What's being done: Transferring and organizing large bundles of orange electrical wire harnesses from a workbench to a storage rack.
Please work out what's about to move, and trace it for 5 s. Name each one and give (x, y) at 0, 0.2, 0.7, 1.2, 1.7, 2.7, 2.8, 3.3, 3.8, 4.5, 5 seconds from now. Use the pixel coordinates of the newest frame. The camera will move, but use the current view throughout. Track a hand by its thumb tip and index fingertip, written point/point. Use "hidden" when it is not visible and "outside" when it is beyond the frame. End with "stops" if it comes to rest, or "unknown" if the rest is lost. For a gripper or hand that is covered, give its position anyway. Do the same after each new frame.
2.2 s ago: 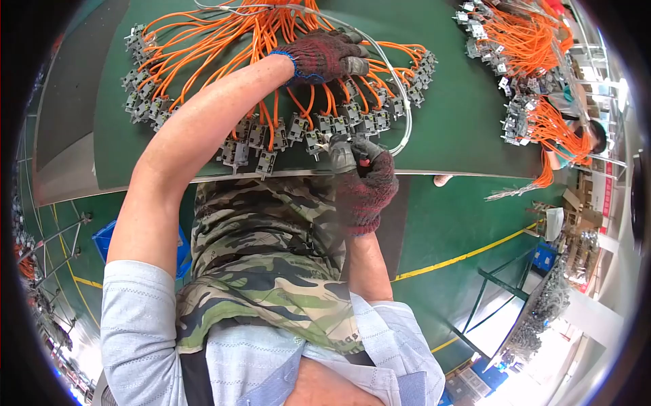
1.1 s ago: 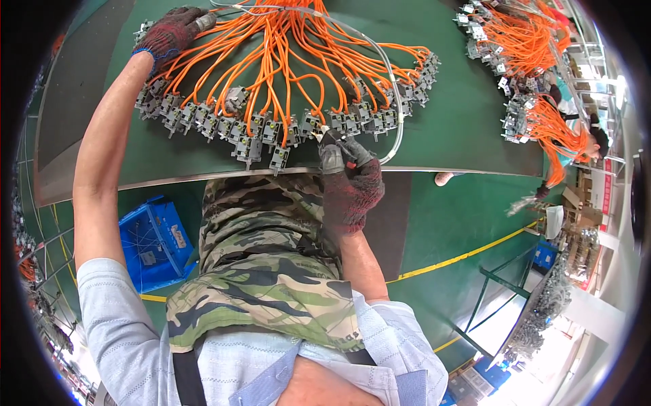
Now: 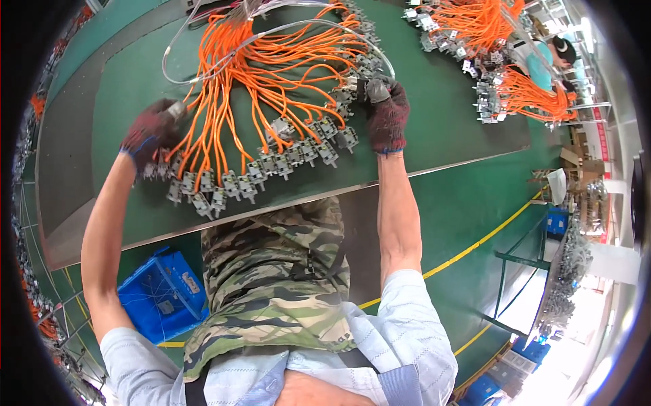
test clip with gray cable: (370, 89) (368, 100) (360, 105) (358, 104) (365, 126) (349, 122) (349, 121) (344, 120) (331, 128) (346, 142) (344, 148)
left hand: (180, 106)/(179, 110) (142, 145)/(134, 132) (144, 162)/(139, 149) stops
right hand: (376, 83)/(380, 79) (379, 94)/(384, 88) (368, 101)/(374, 93) (362, 102)/(369, 95) (375, 117)/(382, 117) (350, 120)/(360, 114) (349, 118)/(360, 113) (346, 117)/(356, 112) (332, 127)/(343, 120) (354, 136)/(364, 132) (351, 144)/(362, 138)

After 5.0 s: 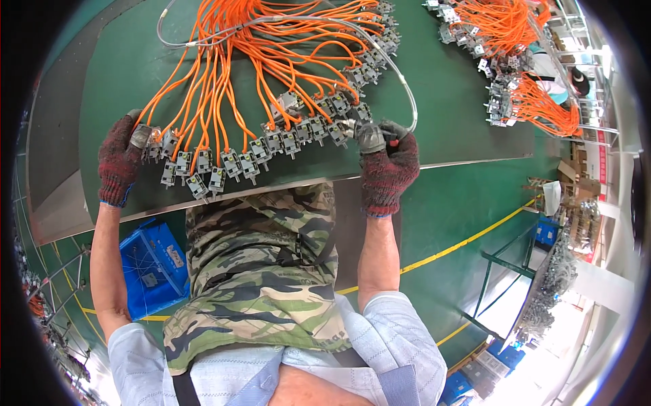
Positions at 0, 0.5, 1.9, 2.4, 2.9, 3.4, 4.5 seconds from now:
test clip with gray cable: (362, 131) (345, 124) (349, 119) (334, 98) (322, 100) (320, 99) (322, 141)
left hand: (141, 129)/(135, 113) (144, 128)/(137, 112) (188, 105)/(179, 79) (286, 107)/(279, 92) (287, 110)/(283, 93) (288, 112)/(282, 95) (134, 144)/(124, 109)
right hand: (371, 127)/(382, 123) (348, 118)/(362, 116) (348, 120)/(360, 113) (339, 97)/(344, 87) (332, 98)/(344, 82) (326, 95)/(343, 82) (326, 143)/(343, 129)

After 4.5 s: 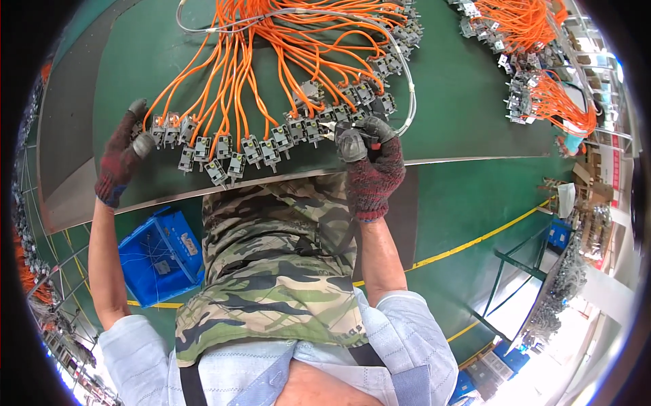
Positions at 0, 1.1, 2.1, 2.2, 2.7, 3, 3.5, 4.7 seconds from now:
bundle of orange wire harnesses: (277, 57) (249, 57) (249, 65) stops
test clip with gray cable: (346, 132) (352, 115) (328, 117) (324, 117) (322, 124) (331, 131) (326, 133) (309, 164)
left hand: (149, 132)/(139, 98) (184, 171)/(158, 138) (187, 173)/(157, 143) stops
right hand: (350, 135)/(367, 120) (349, 116)/(364, 98) (329, 121)/(339, 104) (325, 126)/(332, 108) (318, 133)/(317, 115) (335, 131)/(344, 115) (320, 138)/(332, 121) (296, 170)/(318, 147)

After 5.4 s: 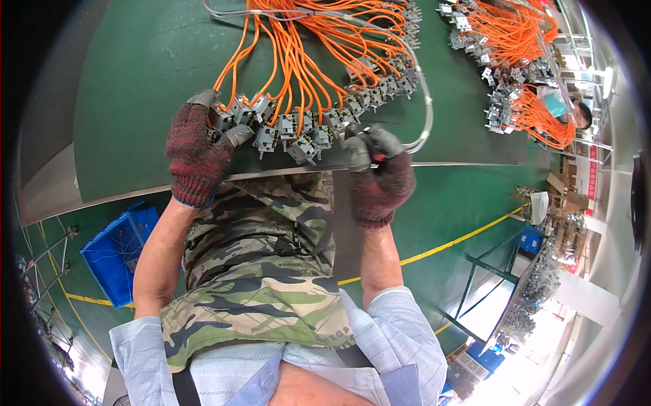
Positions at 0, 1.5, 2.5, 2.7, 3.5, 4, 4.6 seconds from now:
bundle of orange wire harnesses: (310, 45) (310, 45) (310, 45) (310, 45) (310, 45) (314, 60) (331, 69)
test clip with gray cable: (360, 140) (340, 136) (341, 138) (341, 130) (330, 130) (353, 138) (356, 151)
left hand: (243, 131)/(216, 94) (249, 133)/(220, 95) (253, 131)/(225, 96) (250, 131)/(225, 95) (273, 157)/(261, 118) (305, 148)/(309, 136) (311, 158)/(317, 137)
right hand: (351, 144)/(370, 130) (338, 143)/(346, 127) (341, 144)/(348, 124) (338, 131)/(350, 114) (326, 132)/(339, 118) (353, 140)/(368, 127) (352, 153)/(363, 140)

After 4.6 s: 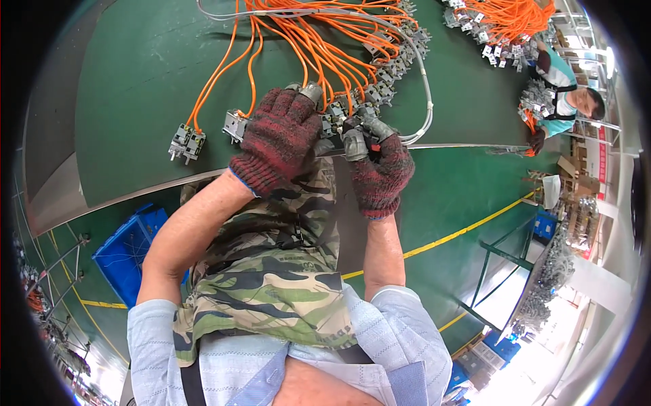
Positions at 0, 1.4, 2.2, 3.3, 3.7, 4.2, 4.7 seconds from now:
test clip with gray cable: (358, 132) (357, 134) (359, 124) (328, 124) (321, 123) (324, 121) (329, 124)
left hand: (309, 144)/(314, 120) (312, 131)/(323, 106) (313, 129)/(321, 101) (310, 134)/(294, 72) (314, 136)/(296, 74) (253, 136)/(262, 94) (278, 144)/(268, 116)
right hand: (354, 135)/(366, 119) (356, 138)/(365, 124) (356, 125)/(368, 111) (327, 129)/(338, 112) (317, 131)/(328, 113) (322, 128)/(331, 112) (332, 126)/(343, 109)

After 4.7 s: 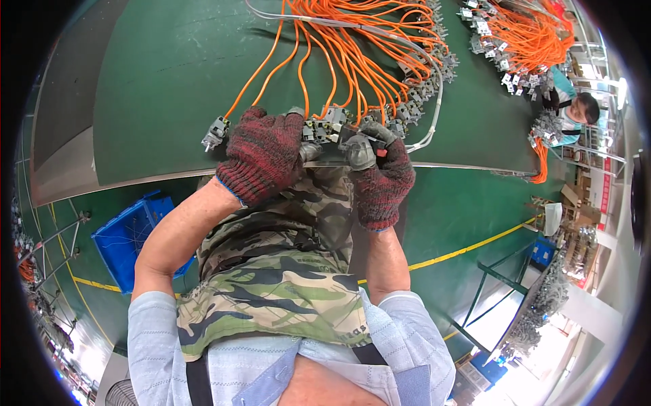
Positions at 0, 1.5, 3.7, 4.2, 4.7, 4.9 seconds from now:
bundle of orange wire harnesses: (354, 51) (361, 53) (369, 21) (377, 16) (425, 10) (511, 21)
test clip with gray cable: (354, 139) (357, 147) (142, 157) (186, 53) stops
left hand: (302, 151)/(295, 124) (306, 155)/(295, 107) (302, 157)/(301, 130) (312, 169)/(307, 123) (312, 185)/(339, 142) (390, 100)/(421, 11)
right hand: (357, 142)/(369, 126) (359, 151)/(370, 137) (155, 154)/(144, 152) outside outside outside

